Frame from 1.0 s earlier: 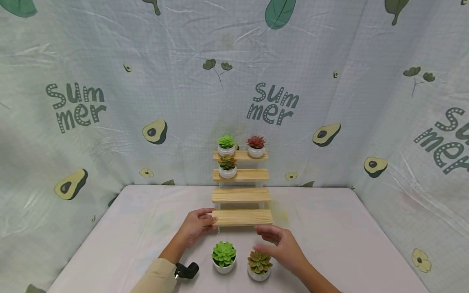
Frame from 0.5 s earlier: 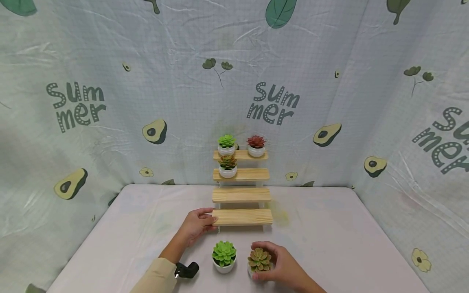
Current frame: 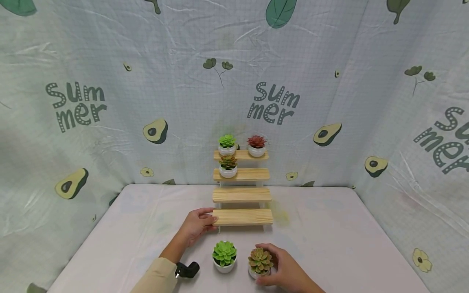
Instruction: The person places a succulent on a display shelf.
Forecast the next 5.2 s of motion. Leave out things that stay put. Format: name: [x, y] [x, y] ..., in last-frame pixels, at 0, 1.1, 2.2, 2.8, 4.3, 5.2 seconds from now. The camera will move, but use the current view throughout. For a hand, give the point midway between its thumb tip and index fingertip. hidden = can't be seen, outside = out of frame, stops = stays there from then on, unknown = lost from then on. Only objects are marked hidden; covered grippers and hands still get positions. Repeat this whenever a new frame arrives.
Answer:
olive-brown succulent in white pot: [260, 264] [260, 249] [258, 218] [257, 203] [257, 167] [257, 167]
right hand: [251, 259] [252, 249] [253, 219] [252, 206] [255, 167] [226, 243]

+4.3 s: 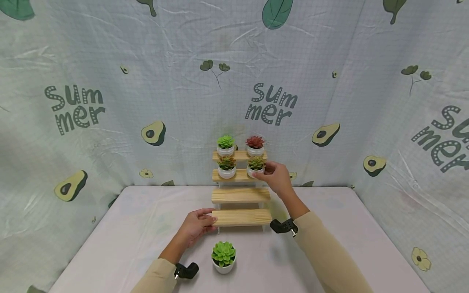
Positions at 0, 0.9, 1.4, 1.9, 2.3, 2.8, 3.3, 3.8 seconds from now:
bright green succulent in white pot: [224, 256] [224, 256] [224, 255] [224, 240] [225, 211] [225, 191] stops
right hand: [253, 167] [226, 243] [220, 252] [220, 237] [221, 209] [222, 189] stops

